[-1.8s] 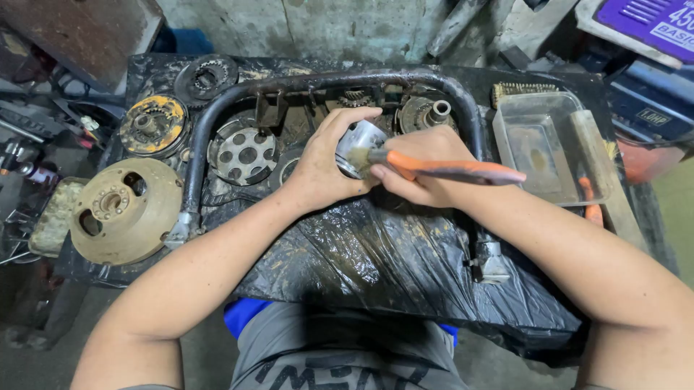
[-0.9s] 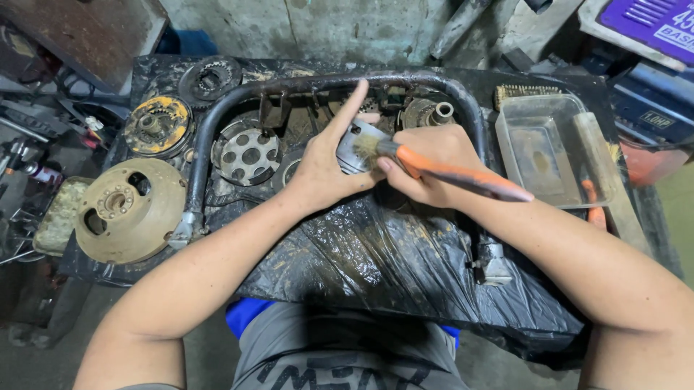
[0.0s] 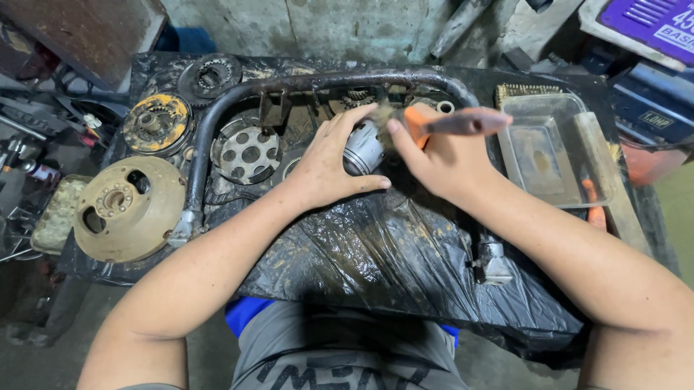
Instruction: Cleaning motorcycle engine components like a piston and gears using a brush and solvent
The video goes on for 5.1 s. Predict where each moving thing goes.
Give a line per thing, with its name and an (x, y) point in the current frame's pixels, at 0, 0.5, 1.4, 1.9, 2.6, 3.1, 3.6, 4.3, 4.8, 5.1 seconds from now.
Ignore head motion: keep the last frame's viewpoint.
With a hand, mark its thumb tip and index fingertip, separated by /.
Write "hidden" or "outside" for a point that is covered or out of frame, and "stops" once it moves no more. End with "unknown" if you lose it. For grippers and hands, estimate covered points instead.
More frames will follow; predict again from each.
silver metal piston: (364, 148) (364, 147) (364, 152) (360, 148) (366, 157) (375, 160) (376, 159) (385, 162) (380, 161) (382, 171)
orange-handled paintbrush: (436, 124) (415, 180) (431, 144) (439, 123) (445, 122) (465, 110) (465, 113) (447, 91) (426, 127) (408, 113)
left hand: (392, 189)/(377, 103) (380, 185)/(369, 122) (368, 187)/(364, 84) (365, 186)/(362, 84) (374, 194)/(389, 104) (373, 200)/(386, 105) (382, 197)/(389, 92) (385, 193)/(389, 80) (373, 183)/(375, 86) (384, 187)/(365, 77)
right hand: (392, 130)/(420, 147) (373, 166)/(406, 172) (386, 130)/(388, 114) (383, 136)/(398, 139) (394, 134)/(414, 147) (397, 121)/(420, 129) (391, 124)/(413, 119) (400, 115)/(406, 102) (405, 151)/(398, 137) (394, 145)/(383, 135)

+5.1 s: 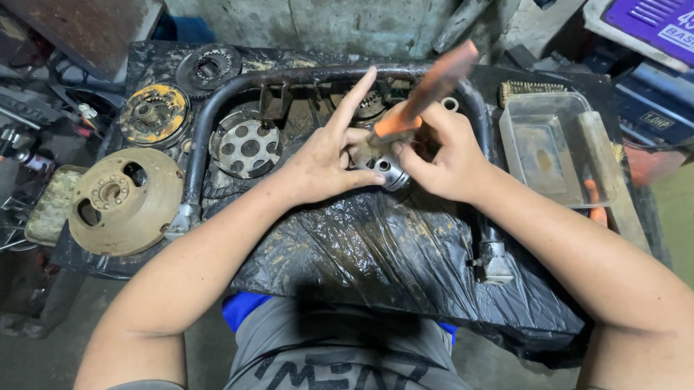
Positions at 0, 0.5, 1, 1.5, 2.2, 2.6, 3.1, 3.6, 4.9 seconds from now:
silver metal piston: (385, 167) (384, 170) (375, 150) (377, 143) (381, 142) (382, 149) (384, 153) (385, 156) (390, 163)
orange-handled paintbrush: (413, 108) (404, 103) (409, 111) (417, 74) (441, 89) (443, 72) (437, 87) (401, 87) (441, 119)
left hand: (387, 183)/(369, 70) (390, 175)/(378, 82) (381, 182)/(359, 75) (383, 178)/(369, 116) (381, 181)/(379, 117) (387, 190)/(379, 117) (385, 187)/(385, 112) (392, 184)/(381, 92) (390, 194)/(394, 102)
right hand: (398, 140)/(387, 130) (391, 144)/(379, 127) (407, 141)/(387, 132) (400, 119)/(395, 94) (404, 124)/(403, 110) (416, 114)/(421, 89) (406, 125)/(405, 101) (384, 128)/(393, 111) (412, 141)/(408, 130)

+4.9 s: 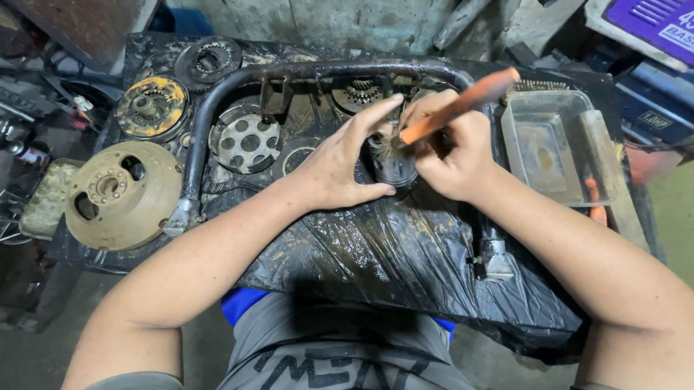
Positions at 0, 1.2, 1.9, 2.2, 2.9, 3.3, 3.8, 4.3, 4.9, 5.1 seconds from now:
silver metal piston: (393, 159) (385, 147) (372, 158) (381, 168) (378, 148) (377, 149) (391, 148) (390, 149) (383, 142) (385, 153)
orange-handled paintbrush: (445, 116) (480, 119) (425, 160) (445, 159) (439, 90) (454, 93) (457, 84) (455, 85) (451, 114) (454, 114)
left hand: (392, 191)/(398, 98) (377, 172)/(377, 79) (382, 186)/(368, 76) (390, 200)/(395, 105) (390, 178)/(382, 88) (381, 179)/(384, 86) (380, 177)/(378, 79) (380, 178)/(389, 87) (380, 169)/(378, 74) (383, 167)/(369, 63)
right hand: (415, 138)/(412, 126) (429, 128)/(433, 109) (405, 150)/(388, 149) (416, 163)/(405, 156) (411, 123)/(407, 104) (427, 141)/(414, 141) (426, 120)/(420, 101) (426, 106)/(412, 100) (417, 133)/(414, 140) (412, 132)/(404, 126)

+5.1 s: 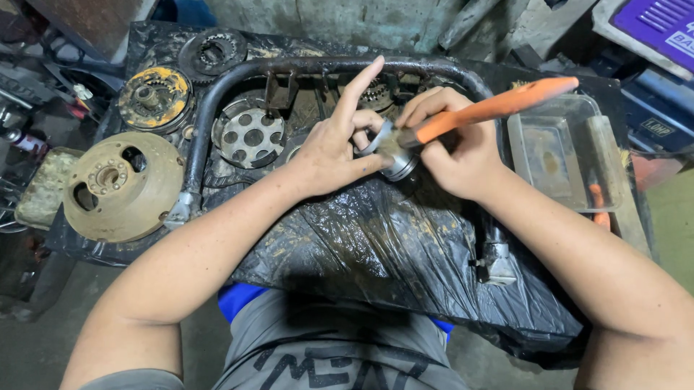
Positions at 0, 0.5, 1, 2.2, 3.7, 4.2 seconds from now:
orange-handled paintbrush: (464, 116) (455, 110) (410, 124) (414, 114) (422, 102) (421, 92)
left hand: (389, 166)/(378, 61) (395, 188)/(396, 73) (404, 190)/(380, 69) (392, 179)/(386, 70) (382, 174)/(395, 76) (389, 189)/(382, 66)
right hand: (420, 132)/(413, 126) (409, 140)/(406, 123) (403, 135)/(389, 113) (401, 128)/(392, 118) (392, 119)/(399, 110) (398, 122)/(395, 106)

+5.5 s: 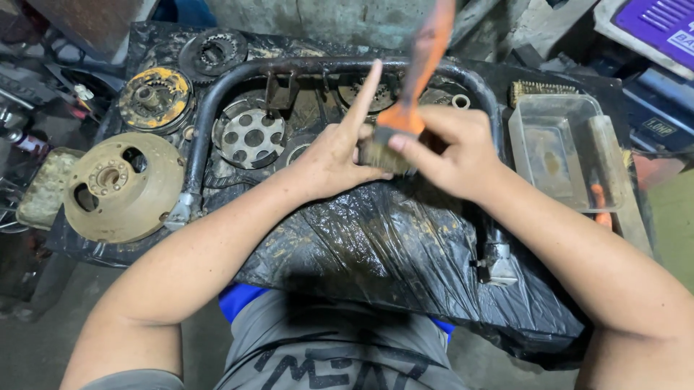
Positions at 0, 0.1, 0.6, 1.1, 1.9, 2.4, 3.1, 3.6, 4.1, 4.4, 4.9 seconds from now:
orange-handled paintbrush: (410, 97) (396, 113) (406, 103) (411, 98) (423, 87) (429, 77) (410, 109) (421, 90) (432, 81) (412, 97) (425, 80)
left hand: (393, 179)/(372, 62) (396, 174)/(369, 62) (392, 174)/(373, 67) (391, 181)/(382, 70) (389, 185)/(384, 72) (395, 185)/(383, 73) (389, 181)/(380, 71) (392, 189)/(390, 95) (386, 180)/(387, 83) (390, 175)/(367, 70) (394, 168)/(367, 72)
right hand: (394, 139)/(385, 120) (383, 154)/(383, 139) (388, 141)/(385, 128) (394, 136)/(393, 127) (398, 123)/(401, 115) (403, 114)/(404, 93) (388, 141)/(385, 125) (388, 126)/(424, 138) (397, 116)/(434, 134) (387, 137)/(388, 124) (397, 122)/(400, 111)

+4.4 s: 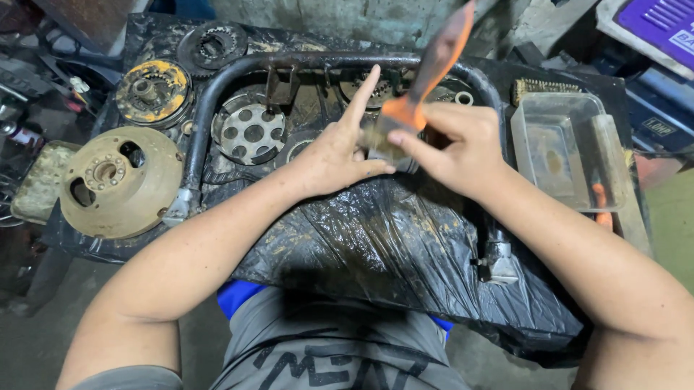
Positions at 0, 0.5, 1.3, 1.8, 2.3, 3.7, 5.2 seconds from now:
orange-handled paintbrush: (416, 93) (431, 77) (425, 90) (438, 67) (438, 66) (422, 91) (430, 71)
left hand: (392, 172)/(370, 65) (397, 165)/(371, 68) (395, 173)/(362, 58) (393, 176)/(390, 73) (400, 170)/(376, 69) (393, 187)/(397, 80) (402, 189)/(391, 82)
right hand: (391, 134)/(392, 121) (401, 119)/(404, 108) (399, 131)/(402, 119) (412, 105)/(416, 90) (413, 101)/(417, 93) (395, 131)/(411, 132) (406, 107)/(420, 104)

